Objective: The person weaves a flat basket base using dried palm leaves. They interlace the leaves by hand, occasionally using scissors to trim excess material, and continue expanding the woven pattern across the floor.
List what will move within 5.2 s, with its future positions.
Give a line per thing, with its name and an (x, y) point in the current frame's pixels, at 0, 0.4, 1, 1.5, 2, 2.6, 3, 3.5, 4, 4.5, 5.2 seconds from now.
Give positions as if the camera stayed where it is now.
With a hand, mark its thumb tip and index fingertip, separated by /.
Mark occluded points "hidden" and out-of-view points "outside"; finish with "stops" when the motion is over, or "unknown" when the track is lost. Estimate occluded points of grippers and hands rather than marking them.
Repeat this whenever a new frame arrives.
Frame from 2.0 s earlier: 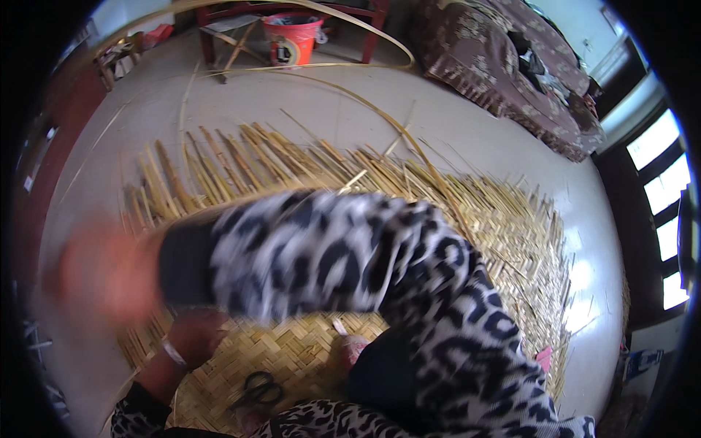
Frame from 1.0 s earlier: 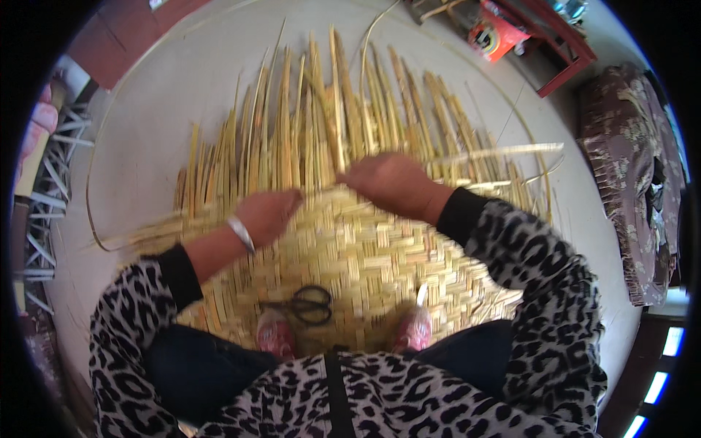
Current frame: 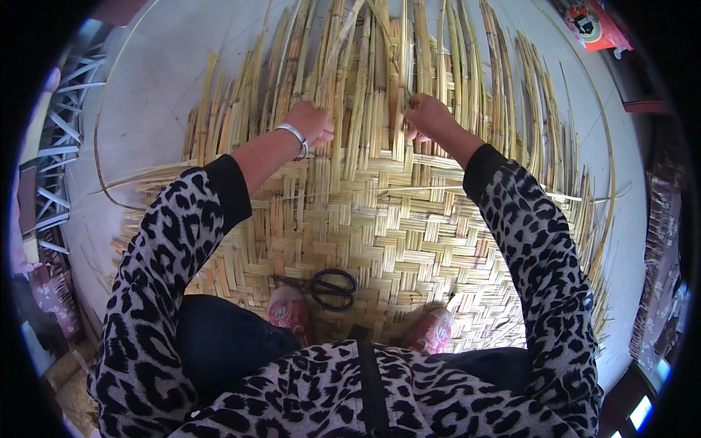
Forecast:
long flat palm leaf strip: (321, 101) (337, 92) (327, 90) (333, 92) (363, 90) (428, 107) (444, 146) (448, 153) (455, 155) (427, 121) (414, 121)
left hand: (327, 112)/(329, 118) (343, 119)/(337, 124) (340, 108)/(344, 118) (352, 113)/(353, 121) (357, 111)/(361, 114) (329, 123)/(317, 124) (308, 139)/(298, 139) (311, 145)/(301, 141) (430, 160)/(426, 143) (428, 140)/(407, 141) (423, 137)/(405, 143)
right hand: (408, 112)/(408, 111) (406, 110)/(412, 111) (400, 119)/(408, 110) (381, 99)/(386, 105) (401, 55)/(384, 61) (459, 101)/(449, 107) (471, 143)/(461, 143) (482, 154)/(462, 151) (495, 157)/(479, 153) (480, 85)/(481, 86) (483, 65)/(472, 64)

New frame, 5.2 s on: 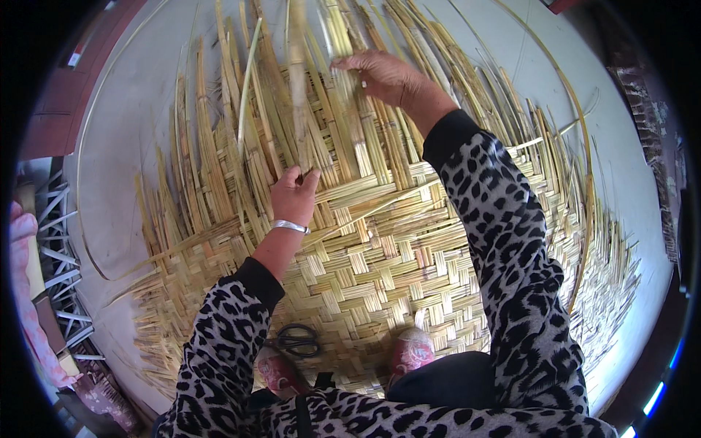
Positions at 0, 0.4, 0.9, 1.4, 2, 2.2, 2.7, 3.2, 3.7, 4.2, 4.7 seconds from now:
long flat palm leaf strip: (302, 159) (340, 158) (385, 159) (424, 143) (385, 120) (380, 120) (415, 139) (469, 139) (464, 120) (465, 121) (457, 117)
left hand: (317, 170)/(304, 184) (324, 173)/(314, 178) (344, 177)/(337, 170) (419, 153)/(393, 155) (395, 131)/(380, 146) (392, 129)/(381, 145) (403, 144)/(392, 147) (459, 146)/(452, 130) (467, 130)/(445, 135) stops
right hand: (336, 62)/(334, 65) (402, 106)/(395, 97) (437, 144)/(430, 135) (470, 121)/(458, 127) (401, 110)/(409, 106) (412, 107)/(412, 106) (482, 112)/(477, 106) (507, 136)/(503, 130) (482, 126)/(477, 116) (484, 124)/(473, 112) (471, 97)/(471, 92)

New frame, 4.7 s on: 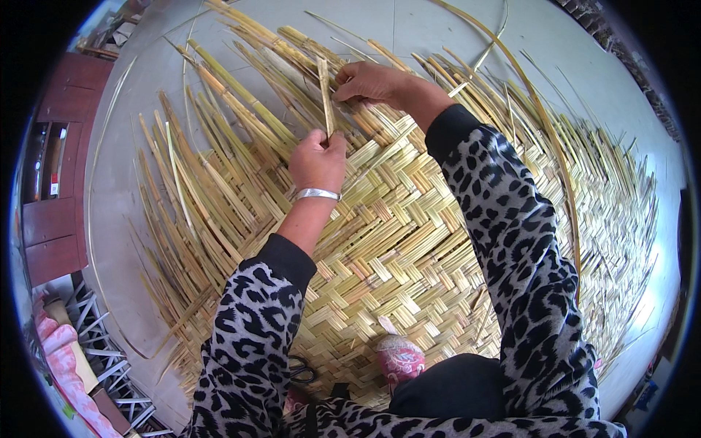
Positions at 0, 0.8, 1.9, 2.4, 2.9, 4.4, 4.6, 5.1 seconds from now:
long flat palm leaf strip: (330, 126) (331, 128) (327, 127) (331, 124) (330, 125) (389, 121) (396, 113) (403, 102)
left hand: (340, 133)/(330, 149) (339, 133)/(333, 147) (338, 131)/(332, 147) (341, 129)/(331, 147) (340, 130)/(333, 145) (358, 137)/(356, 125) (390, 124)/(382, 106) (404, 110)/(386, 115)
right hand: (337, 98)/(339, 92) (335, 109)/(344, 116) (342, 110)/(351, 103) (345, 105)/(352, 108) (347, 103)/(348, 106) (408, 105)/(402, 98) (415, 102)/(409, 92) (391, 58)/(403, 69)

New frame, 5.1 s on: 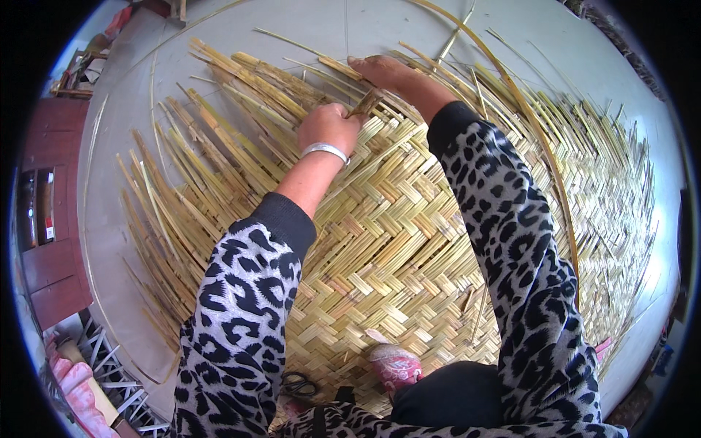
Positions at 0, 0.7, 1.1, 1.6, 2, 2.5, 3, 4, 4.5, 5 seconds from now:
black scissors: (298, 387) (298, 387) (298, 387) (298, 387) (298, 387) (298, 387) (282, 376) (190, 387) (179, 401) (188, 393)
long flat palm leaf strip: (361, 108) (330, 106) (333, 107) (225, 276) (225, 276) (225, 276) (225, 276) (192, 327) (179, 357) (170, 382)
left hand: (364, 117)/(347, 125) (338, 113)/(329, 121) (344, 111)/(334, 115) (298, 153)/(293, 138) (185, 324)/(184, 317) (241, 379)/(238, 373) (183, 347)/(187, 345) (164, 380)/(166, 378) (160, 386)/(164, 384) (168, 389)/(174, 386)
right hand: (346, 63)/(362, 71) (322, 87)/(327, 84) (330, 86)/(328, 75) (343, 110)/(340, 94) (346, 112)/(346, 76) (310, 331)/(298, 330) (297, 380)/(285, 376) (185, 397)/(198, 385) (168, 403)/(185, 401) (185, 397)/(193, 397)

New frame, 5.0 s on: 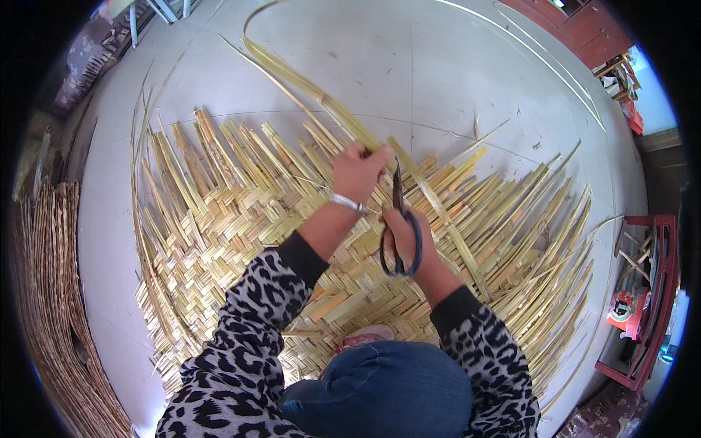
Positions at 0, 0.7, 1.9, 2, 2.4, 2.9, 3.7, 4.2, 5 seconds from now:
black scissors: (399, 224) (418, 359) stops
long flat palm leaf strip: (433, 203) (458, 247) (518, 277) (519, 277) (518, 276) (489, 260) (456, 257) (480, 235) (498, 246)
thin curved palm leaf strip: (301, 82) (397, 137) stops
left hand: (386, 148)/(382, 158) (442, 290)/(432, 301) (489, 261)/(482, 243) (485, 267)/(480, 248) (492, 273)/(490, 259) (501, 244)/(502, 237) (440, 244)/(445, 241) (459, 228)/(465, 225) (488, 247)/(476, 229)
right hand: (388, 210)/(383, 226) (477, 294)/(485, 283) (500, 297)/(500, 299) (500, 299)/(501, 301) (498, 294)/(498, 296) (488, 291)/(488, 280) (476, 284)/(479, 278) (468, 263)/(471, 264) (479, 267)/(481, 272)

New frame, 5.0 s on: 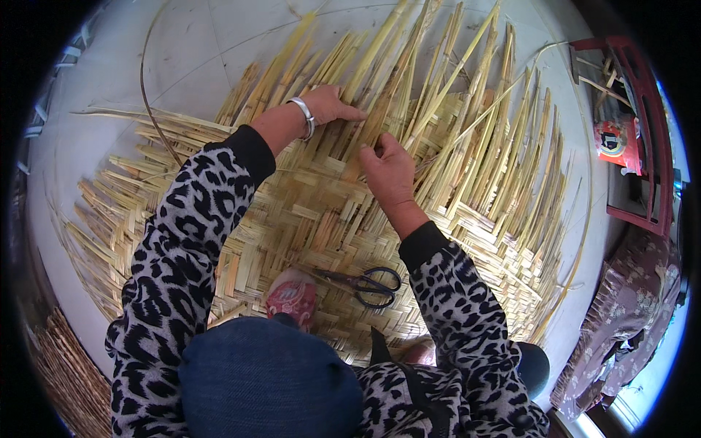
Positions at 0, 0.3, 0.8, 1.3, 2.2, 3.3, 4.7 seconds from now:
long flat palm leaf strip: (380, 109) (370, 113) (298, 129) (276, 132) (327, 83) (263, 111) (253, 115)
thin curved palm leaf strip: (146, 101) (146, 101) (146, 101) (146, 101) (146, 101) (146, 101) (124, 98)
left hand: (367, 117)/(350, 106) (365, 118)/(356, 103) (281, 116)/(283, 106) (243, 127)/(245, 119) (305, 96)/(290, 93) (240, 98)/(243, 93) (185, 123)/(185, 122)
right hand: (366, 147)/(375, 151) (358, 145)/(368, 142) (352, 154)/(355, 145) (303, 142)/(306, 132) (300, 125)/(311, 126) (300, 133)/(302, 130) (382, 287)/(376, 277)

